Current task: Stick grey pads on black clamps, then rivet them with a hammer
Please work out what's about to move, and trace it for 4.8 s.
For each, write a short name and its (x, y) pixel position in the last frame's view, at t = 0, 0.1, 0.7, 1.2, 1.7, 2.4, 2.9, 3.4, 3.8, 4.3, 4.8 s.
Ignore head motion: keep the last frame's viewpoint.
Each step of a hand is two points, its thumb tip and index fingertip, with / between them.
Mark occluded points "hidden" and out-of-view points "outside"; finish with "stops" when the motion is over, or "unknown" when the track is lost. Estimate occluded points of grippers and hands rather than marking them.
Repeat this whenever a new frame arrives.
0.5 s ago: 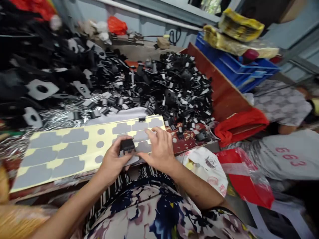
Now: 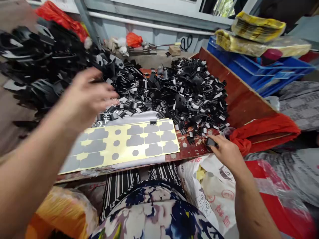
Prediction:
black clamp: (212, 142) (202, 139) (117, 137) (126, 142) (131, 144) (133, 144) hidden hidden hidden hidden hidden
black clamp: hidden hidden hidden hidden hidden hidden (178, 115) (130, 130) (117, 128) (128, 136) (129, 136)
grey adhesive pad: (135, 141) (135, 141) (136, 140) (140, 146) (139, 148) (140, 152) hidden hidden hidden hidden hidden
grey adhesive pad: (135, 130) (135, 130) (135, 130) (135, 130) (135, 130) (135, 130) (135, 130) (135, 133) (135, 136) (136, 140) (132, 141)
right hand: (212, 144)/(206, 135) (198, 142)/(197, 133) (145, 142)/(140, 142) (145, 143)/(146, 136) (145, 144)/(144, 138) (143, 149)/(141, 138) (181, 113)/(175, 113) (143, 132)/(140, 131) (142, 137)/(139, 138) (143, 135)/(144, 131) (141, 135)/(142, 133)

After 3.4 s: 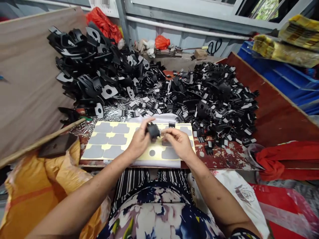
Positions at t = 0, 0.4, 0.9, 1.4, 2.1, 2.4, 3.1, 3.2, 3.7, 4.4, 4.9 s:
black clamp: (153, 131) (138, 126) (152, 137) (152, 136) (151, 143) hidden hidden hidden hidden hidden hidden
black clamp: hidden hidden hidden hidden hidden (217, 145) (172, 132) (171, 130) (175, 134) (177, 142) (176, 141)
grey adhesive pad: (155, 134) (155, 137) (157, 141) (154, 141) (153, 153) hidden hidden hidden hidden hidden hidden
grey adhesive pad: (170, 154) (170, 154) (170, 154) (170, 154) (170, 154) (170, 154) (170, 154) (170, 154) (164, 172) (178, 148) (177, 149)
left hand: (155, 135)/(154, 119) (141, 126)/(137, 117) (148, 127)/(154, 125) (147, 128)/(154, 126) (161, 147)/(155, 136) unknown
right hand: (165, 135)/(162, 133) (162, 139)/(159, 139) (164, 137)/(166, 134) (162, 137)/(163, 135) (162, 146)/(167, 134) (214, 142)/(218, 136) (189, 153)/(188, 146) (187, 157)/(183, 153) (184, 180)/(181, 177) (189, 145)/(190, 144) (189, 145)/(188, 146)

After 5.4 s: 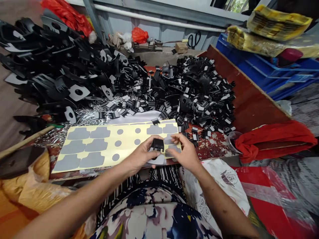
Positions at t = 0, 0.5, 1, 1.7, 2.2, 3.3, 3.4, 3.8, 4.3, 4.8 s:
black clamp: (158, 147) (61, 22) (61, 22) (61, 22) (61, 22) (61, 22) (61, 22) (61, 22) hidden hidden
black clamp: hidden (184, 112) (146, 128) (151, 138) (151, 139) (128, 114) hidden hidden hidden hidden
black clamp: hidden hidden hidden hidden hidden (206, 125) (207, 121) (166, 144) (156, 155) (154, 151)
grey adhesive pad: (159, 159) (63, 21) (63, 21) (63, 21) (63, 21) (63, 21) (63, 21) (63, 21) hidden hidden
grey adhesive pad: (155, 141) (155, 141) (155, 141) (156, 145) (152, 145) (125, 122) hidden hidden hidden hidden
grey adhesive pad: (155, 130) (155, 130) (155, 130) (155, 130) (155, 130) (155, 130) (155, 130) (155, 130) (156, 132) (147, 127)
left hand: (164, 151)/(162, 140) (146, 122)/(146, 111) (147, 128)/(148, 124) (145, 128)/(152, 127) (145, 130)/(153, 128) (142, 130)/(141, 121) unknown
right hand: (169, 146)/(173, 138) (182, 110)/(177, 109) (164, 144)/(160, 143) (165, 140)/(167, 133) (162, 141)/(162, 134) (208, 127)/(202, 119) (211, 125)/(205, 116) (170, 142)/(165, 136) (164, 134)/(161, 135) (162, 134)/(161, 120)

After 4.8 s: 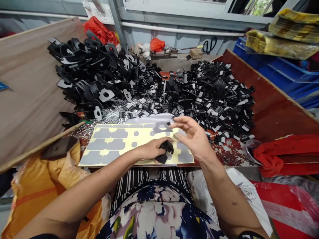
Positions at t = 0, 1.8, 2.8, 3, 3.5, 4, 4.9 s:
black clamp: (165, 151) (126, 43) hidden hidden hidden hidden hidden
black clamp: hidden hidden (147, 127) (134, 128) (137, 133) (142, 141) (143, 140)
grey adhesive pad: (111, 157) (111, 157) (111, 157) (111, 157) (118, 175) (141, 147) (143, 149)
left hand: (166, 153)/(171, 143) (125, 80)/(122, 67) (148, 124)/(143, 116) (139, 129)/(137, 119) (139, 134)/(140, 123) (134, 132)/(143, 130) (146, 143)/(143, 132)
right hand: (175, 135)/(175, 121) (188, 129)/(185, 129) (157, 143)/(159, 139) (145, 158)/(139, 160) (138, 169)/(135, 165) (152, 143)/(156, 139) (151, 144)/(151, 141)

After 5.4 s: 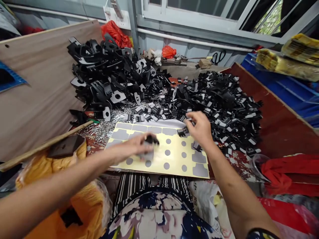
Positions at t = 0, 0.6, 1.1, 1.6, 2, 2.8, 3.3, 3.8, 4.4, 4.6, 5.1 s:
yellow pad backing sheet: (159, 149) (159, 149) (159, 149) (159, 149) (159, 149) (159, 149) (159, 149) (168, 147) (164, 150) stops
black clamp: (150, 144) (155, 82) hidden hidden hidden hidden hidden hidden hidden hidden hidden
black clamp: hidden (149, 129) (144, 128) (154, 141) (155, 140) (153, 147) (117, 35) (99, 45) hidden hidden hidden
black clamp: hidden hidden hidden hidden hidden hidden hidden (208, 96) (129, 135) (129, 136) (139, 144)
grey adhesive pad: (147, 155) (155, 84) hidden hidden hidden hidden hidden hidden hidden hidden hidden
grey adhesive pad: hidden hidden (120, 168) (152, 148) (153, 147) (153, 157) (128, 104) (100, 44) hidden hidden hidden
grey adhesive pad: (134, 136) (134, 136) (134, 136) (134, 136) (134, 136) (134, 136) (134, 136) (134, 136) (142, 142) (140, 141) (146, 150)
left hand: (154, 144)/(156, 134) (150, 124)/(145, 118) (145, 131)/(147, 121) (145, 131)/(152, 130) (146, 131)/(153, 131) (160, 151)/(155, 138) (147, 112)/(141, 92) (185, 157)/(187, 145) (132, 133)/(128, 124) (132, 136)/(127, 128) (134, 135)/(139, 132)
right hand: (184, 121)/(184, 118) (151, 142)/(154, 136) (134, 169)/(130, 166) (162, 142)/(167, 140) (161, 142)/(166, 140) (160, 150)/(163, 145) (202, 107)/(200, 100) (206, 102)/(210, 95) (155, 144)/(149, 140) (153, 147)/(147, 146) (157, 145)/(160, 138)

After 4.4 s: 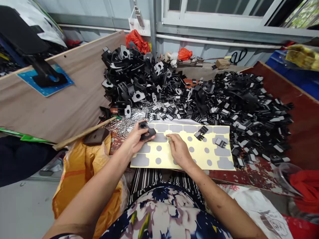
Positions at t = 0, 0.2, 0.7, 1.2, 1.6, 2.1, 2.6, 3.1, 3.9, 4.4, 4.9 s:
black clamp: (147, 131) (147, 132) (158, 139) (163, 141) (162, 142) (168, 147) (161, 153) hidden hidden hidden hidden
black clamp: hidden hidden hidden hidden hidden hidden hidden (178, 120) (157, 134) (165, 143) (165, 144)
grey adhesive pad: (160, 137) (159, 137) (167, 145) (165, 146) (163, 147) (168, 157) (158, 164) hidden hidden hidden hidden
grey adhesive pad: (140, 160) (140, 160) (140, 160) (140, 160) (140, 160) (140, 160) (140, 160) (140, 160) (148, 169) (167, 149) (166, 150)
left hand: (151, 129)/(147, 121) (150, 132)/(145, 124) (154, 130)/(158, 128) (158, 132)/(164, 131) (161, 137)/(163, 131) (172, 151)/(167, 138) (167, 156)/(167, 143) (170, 122)/(173, 119) (163, 137)/(162, 127) (163, 133)/(169, 133) (165, 141)/(167, 134)
right hand: (171, 141)/(165, 137) (169, 144)/(163, 142) (174, 141)/(177, 135) (173, 142)/(174, 138) (172, 143)/(171, 140) (174, 151)/(171, 142) (192, 128)/(195, 122) (191, 129)/(184, 127) (157, 166)/(155, 165) (175, 146)/(179, 142) (175, 147)/(177, 145)

